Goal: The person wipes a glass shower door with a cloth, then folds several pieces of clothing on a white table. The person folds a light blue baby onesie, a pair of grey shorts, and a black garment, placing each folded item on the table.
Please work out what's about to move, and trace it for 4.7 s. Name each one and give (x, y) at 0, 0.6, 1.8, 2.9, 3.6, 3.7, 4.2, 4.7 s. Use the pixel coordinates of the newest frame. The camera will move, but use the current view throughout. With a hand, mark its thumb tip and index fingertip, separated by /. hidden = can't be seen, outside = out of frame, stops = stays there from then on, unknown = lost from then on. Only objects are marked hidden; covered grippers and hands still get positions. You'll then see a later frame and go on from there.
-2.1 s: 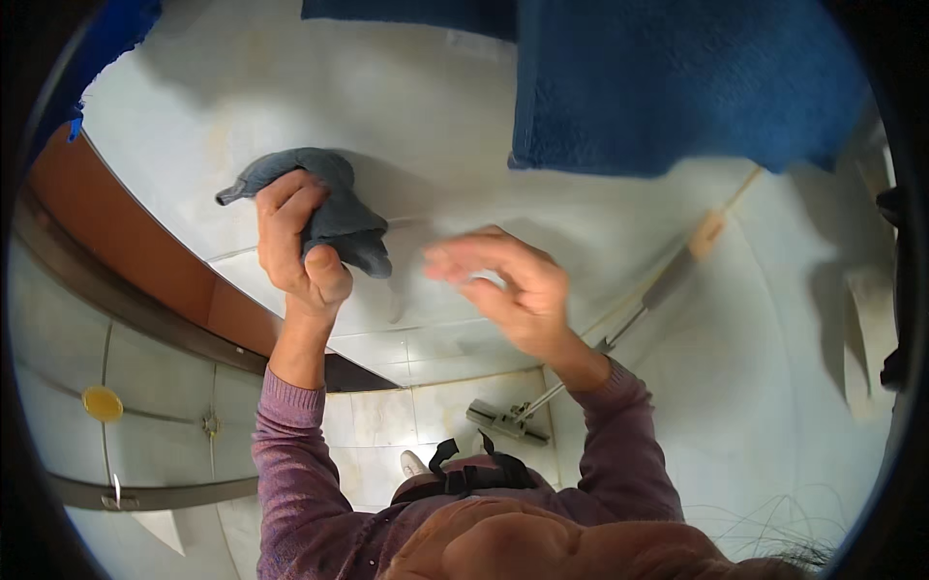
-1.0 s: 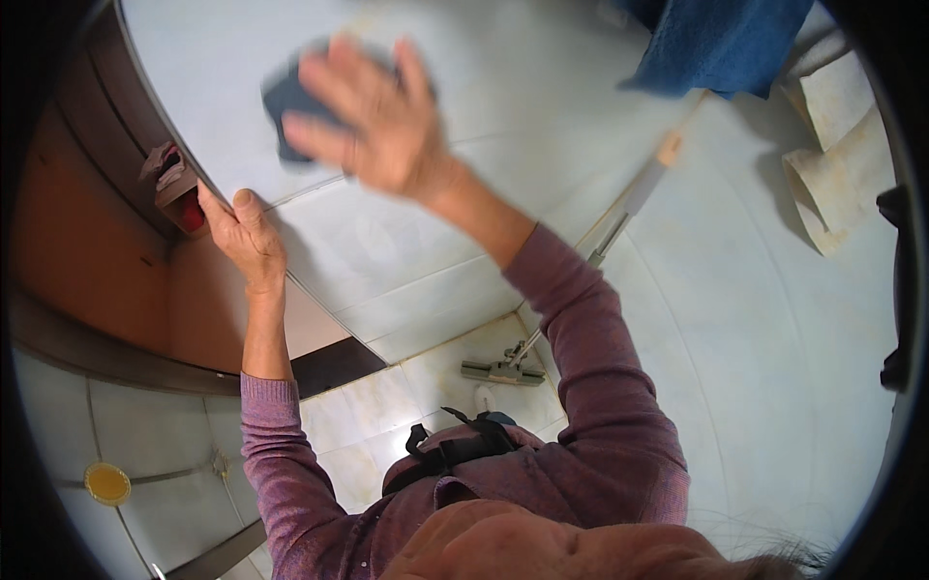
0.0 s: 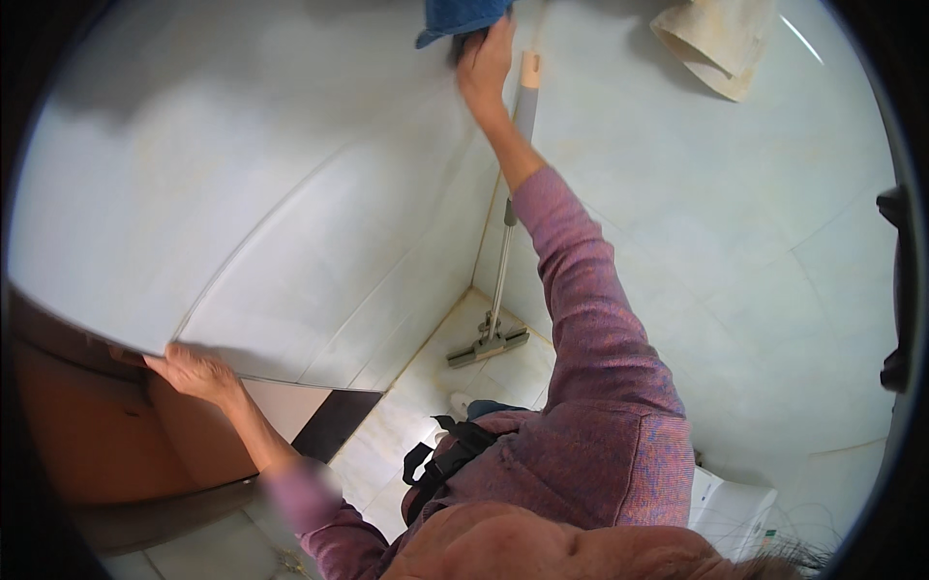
dark grey cleaning cloth: (462, 45) (491, 131) (248, 347) (66, 241) (309, 233) (306, 124) (343, 369) (234, 322)
left hand: (170, 344)/(146, 338) (173, 386)/(165, 372) (362, 426)/(356, 417) (363, 457)/(359, 449) (370, 455)/(367, 448) (376, 456)/(373, 449) (381, 453)/(375, 445) (399, 462)/(395, 458)
right hand: (473, 39)/(491, 6) (478, 145)/(506, 122) (265, 377)/(247, 383) (108, 259)/(48, 239) (337, 234)/(298, 223) (341, 162)/(303, 126) (360, 368)/(336, 362) (263, 320)/(217, 325)

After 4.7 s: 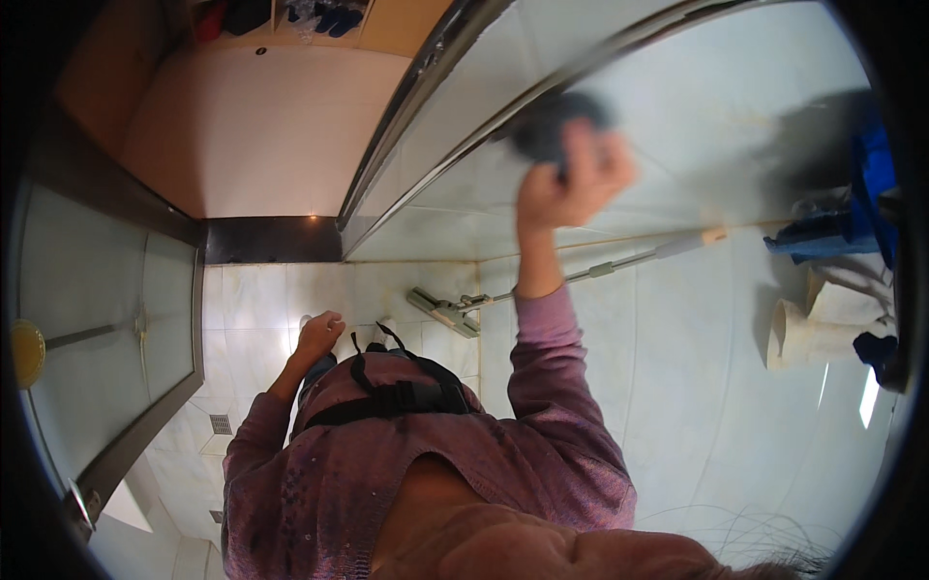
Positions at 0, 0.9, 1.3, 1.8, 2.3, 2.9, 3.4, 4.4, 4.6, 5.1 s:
dark grey cleaning cloth: (555, 128) (567, 96) (505, 164) (491, 107) (394, 193) (415, 154) (406, 147) (413, 104) (378, 144) (53, 181)
left hand: (343, 323)/(337, 317) (334, 318)/(329, 312) (327, 315)/(322, 311) (328, 324)/(327, 323) (363, 172)/(402, 164) (412, 169)/(405, 148) (395, 148)/(388, 134) (403, 96)/(403, 93) (366, 136)/(362, 136) (65, 189)/(46, 190)
right hand: (554, 152)/(570, 120) (555, 119)/(567, 86) (506, 172)/(504, 155) (452, 127)/(451, 121) (398, 241)/(369, 202) (630, 158)/(700, 150) (654, 189)/(654, 186) (630, 181)/(674, 167) (640, 161)/(689, 148) (445, 158)/(427, 140)

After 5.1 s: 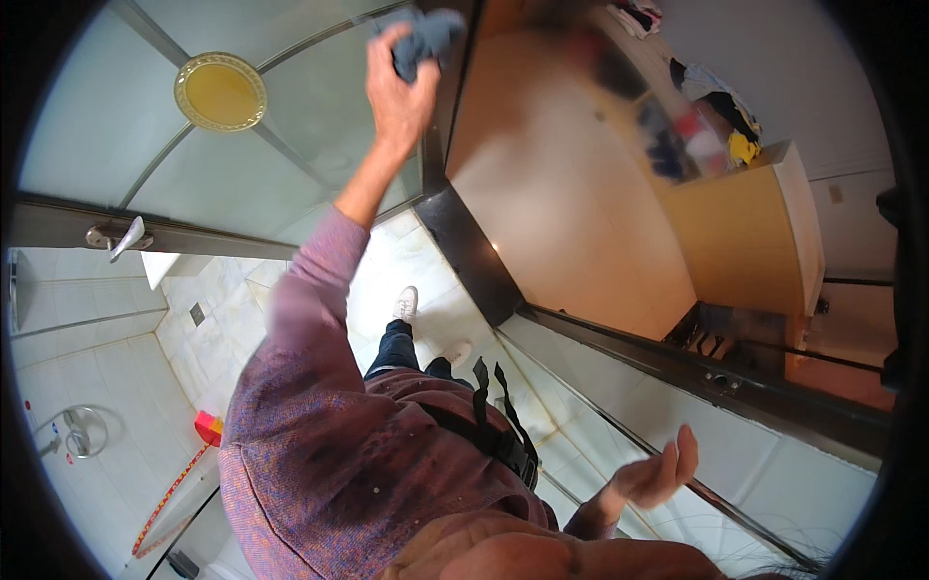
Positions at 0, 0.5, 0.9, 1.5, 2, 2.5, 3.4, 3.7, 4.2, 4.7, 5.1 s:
dark grey cleaning cloth: (421, 41) (385, 132) (325, 3) (416, 112) (406, 164) (487, 174) (544, 158) (569, 146) (601, 130) (624, 159) (642, 143)
left hand: (423, 65)/(406, 36) (380, 134)/(377, 109) (328, 13)/outside (413, 113)/(406, 93) (410, 156)/(395, 145) (491, 156)/(479, 167) (558, 142)/(546, 154) (577, 144)/(568, 143) (607, 118)/(602, 125) (628, 149)/(617, 149) (647, 133)/(633, 132)
right hand: (664, 459)/(672, 443) (645, 384)/(650, 377) (639, 381)/(643, 378) (585, 364)/(586, 364) (563, 328)/(556, 326) (586, 283)/(577, 283) (643, 260)/(636, 259) (653, 249)/(646, 248) (664, 247)/(657, 246) (762, 252)/(758, 251) (797, 210)/(801, 210)

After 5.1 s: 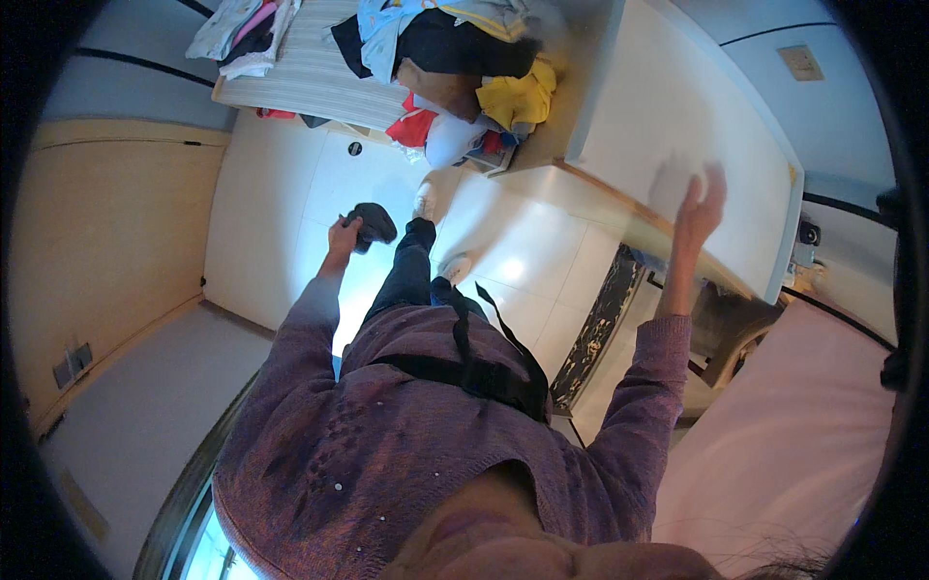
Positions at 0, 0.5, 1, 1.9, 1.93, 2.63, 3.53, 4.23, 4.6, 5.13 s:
dark grey cleaning cloth: (370, 225) (329, 64) (337, 38) stops
light blue printed baby pants: (395, 17) (395, 17) (423, 7) outside outside (799, 265) (461, 122) (441, 152) (418, 130) (408, 158)
left hand: (361, 216)/(353, 219) (325, 66)/(302, 68) (378, 22)/(377, 13) unknown
right hand: (695, 178)/(707, 164) (642, 183)/(662, 166) (640, 185)/(661, 167) (632, 172)/(654, 152) (632, 170)/(653, 149) (692, 110)/(669, 79) (495, 97)/(483, 86) (481, 98)/(476, 99) (412, 204)/(448, 139) (455, 185)/(437, 155)

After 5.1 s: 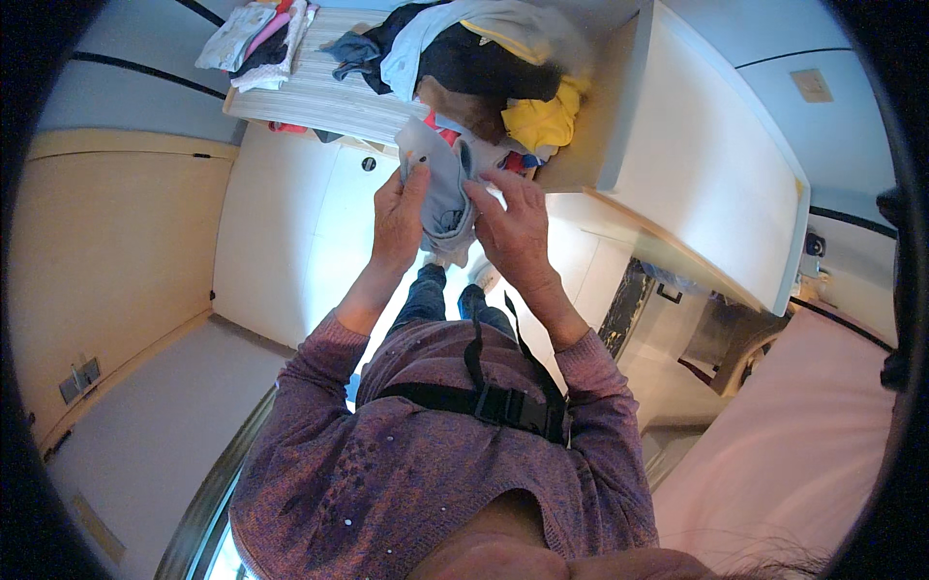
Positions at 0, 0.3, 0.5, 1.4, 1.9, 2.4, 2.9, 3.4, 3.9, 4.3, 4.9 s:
light blue printed baby pants: (444, 191) (433, 202) (426, 218) (476, 322) (479, 289) (470, 262) (458, 245) (463, 227) (498, 248) (484, 253) (463, 235)
left hand: (416, 165)/(437, 161) (406, 175)/(404, 148) (384, 180)/(354, 133) (422, 339)/(416, 330) (447, 310)/(444, 302) (462, 251)/(460, 263) (445, 220)/(453, 231) (444, 215)/(452, 221) (486, 266)/(513, 230) (476, 259)/(478, 246) (461, 230)/(453, 224)
right hand: (487, 217)/(472, 187) (473, 241)/(474, 228) (473, 256)/(480, 240) (514, 364)/(518, 347) (505, 307)/(514, 296) (485, 267)/(493, 260) (471, 270)/(478, 266) (484, 264)/(490, 246) (496, 258)/(505, 233) (494, 263)/(506, 246) (459, 244)/(464, 235)

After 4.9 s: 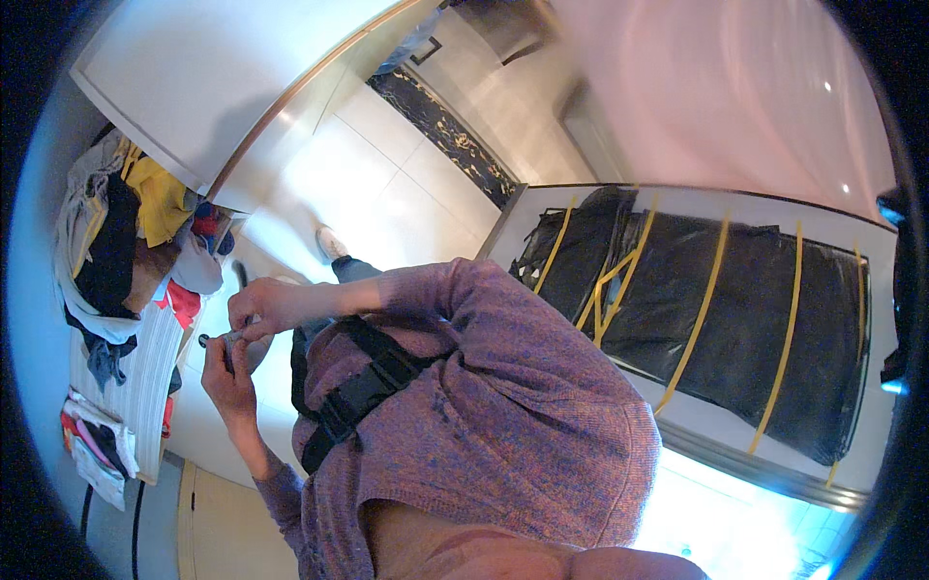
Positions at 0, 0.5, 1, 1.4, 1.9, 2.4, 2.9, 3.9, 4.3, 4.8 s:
light blue printed baby pants: (241, 333) (261, 293) (253, 327) (276, 319) (346, 247) (412, 181) (376, 74) (280, 70) (266, 33) (282, 6)
left hand: (234, 340)/(231, 341) (250, 325)/(246, 328) (278, 347)/(265, 344) (302, 334)/(285, 327) (395, 249)/(377, 236) (421, 169)/(409, 160) (235, 98)/(220, 109) (126, 163)/(114, 187) (110, 165)/(98, 193) (112, 166)/(100, 196)
right hand: (248, 339)/(242, 329) (268, 335)/(265, 327) (292, 342)/(289, 331) (306, 326)/(286, 313) (334, 255)/(319, 241) (425, 182)/(425, 176) (458, 32)/(460, 34) outside outside outside

